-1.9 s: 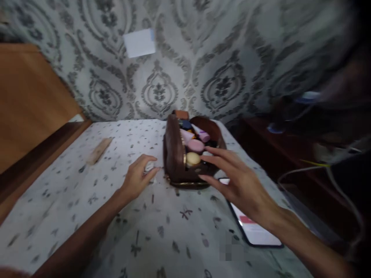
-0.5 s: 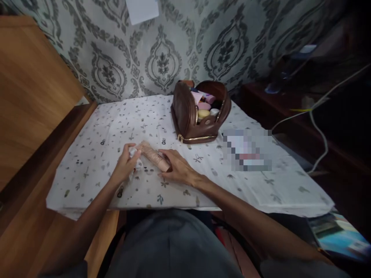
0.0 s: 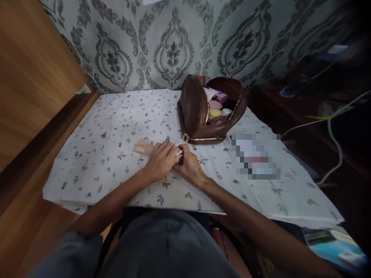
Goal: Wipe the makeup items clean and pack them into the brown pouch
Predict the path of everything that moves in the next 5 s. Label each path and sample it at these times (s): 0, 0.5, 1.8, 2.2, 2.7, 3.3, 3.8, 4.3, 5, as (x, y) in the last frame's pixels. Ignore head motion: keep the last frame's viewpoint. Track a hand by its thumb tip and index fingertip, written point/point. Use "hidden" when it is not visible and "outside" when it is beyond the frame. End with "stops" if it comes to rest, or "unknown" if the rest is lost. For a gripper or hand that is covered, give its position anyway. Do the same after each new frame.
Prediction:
white wipe: (179, 152) (148, 146) (170, 155) (144, 144) (163, 151) (136, 136) (171, 150) (140, 137) (142, 139)
left hand: (179, 153)/(177, 154) (148, 140)/(148, 145) (161, 159)/(169, 152) (139, 149)/(146, 143) (157, 157)/(165, 148) (133, 139)/(138, 131) (164, 158)/(172, 149) (139, 141)/(143, 135) (139, 137)/(144, 135)
right hand: (173, 162)/(174, 148) (171, 163)/(173, 146) (172, 159)/(172, 156) (171, 161)/(172, 155) (171, 159)/(170, 151) stops

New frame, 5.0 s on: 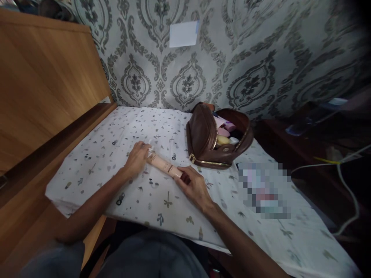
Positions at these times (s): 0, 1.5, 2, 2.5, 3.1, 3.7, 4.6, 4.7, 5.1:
beige cosmetic tube: (165, 166) (163, 167) (163, 162) (163, 162) (167, 164) (167, 163) (160, 161) (160, 161) (165, 165)
white wipe: (150, 152) (142, 149) (181, 173) (177, 167) (149, 149) (150, 150) (176, 168) (182, 169) (147, 151)
left hand: (148, 150)/(153, 148) (139, 153)/(145, 149) (177, 180)/(186, 172) (172, 171)/(179, 165) (147, 152)/(152, 146) (148, 150)/(153, 145) (171, 169)/(178, 162) (175, 174)/(183, 167) (145, 153)/(149, 147)

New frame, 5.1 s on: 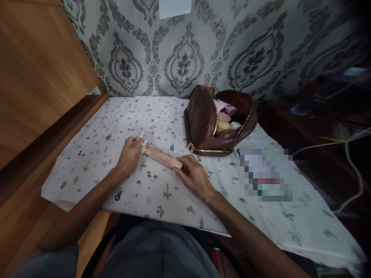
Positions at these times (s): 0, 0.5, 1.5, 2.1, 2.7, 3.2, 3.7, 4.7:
beige cosmetic tube: (163, 158) (168, 160) (169, 146) (168, 146) (174, 142) (177, 165) (163, 172) (154, 192)
white wipe: (142, 144) (155, 150) (151, 136) (157, 146) (155, 156) (173, 166) (143, 169) (137, 158)
left hand: (140, 146)/(145, 140) (153, 154)/(158, 145) (147, 127)/(152, 138) (151, 132)/(160, 141) (161, 160)/(160, 153) (180, 175)/(173, 162) (151, 176)/(146, 164) (143, 148)/(138, 161)
right hand: (177, 168)/(174, 160) (175, 167)/(174, 163) (182, 162)/(179, 164) (177, 167)/(174, 161) (187, 158)/(183, 147) (178, 170)/(176, 171) (172, 178)/(176, 175) (152, 199)/(149, 189)

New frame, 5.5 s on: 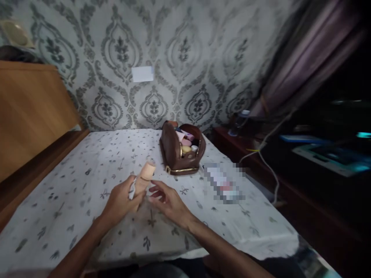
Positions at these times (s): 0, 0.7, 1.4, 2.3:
beige cosmetic tube: (142, 181) (171, 185) (198, 130) (190, 131)
white wipe: (132, 188) (150, 182) (140, 173) (140, 173)
left hand: (141, 190)/(138, 186) (152, 178)/(152, 178) (147, 171)/(145, 172) (147, 171)/(145, 171)
right hand: (147, 199)/(147, 183) (186, 192)/(179, 179) (198, 137)/(194, 126) (190, 141)/(190, 142)

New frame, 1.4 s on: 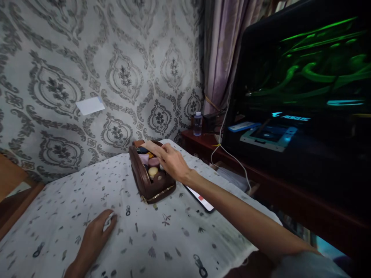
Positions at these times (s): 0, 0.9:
right hand: (158, 157)/(151, 147) (153, 162)/(154, 162)

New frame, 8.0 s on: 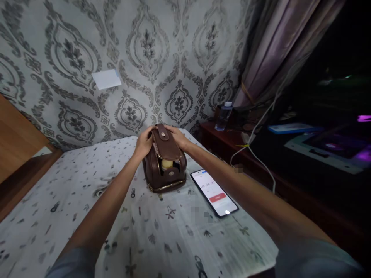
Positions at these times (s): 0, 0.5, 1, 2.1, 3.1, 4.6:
brown leather pouch: (165, 161) (161, 155) (157, 160) (158, 162) (160, 160) (161, 159)
left hand: (157, 133)/(160, 129) (156, 143)/(161, 132) (169, 167)/(162, 146) (163, 155)/(152, 139) (149, 126)/(147, 133) unknown
right hand: (160, 132)/(157, 130) (162, 137)/(159, 130) (169, 145)/(166, 139) (169, 146)/(169, 139) (157, 167)/(158, 154) (156, 168)/(159, 154)

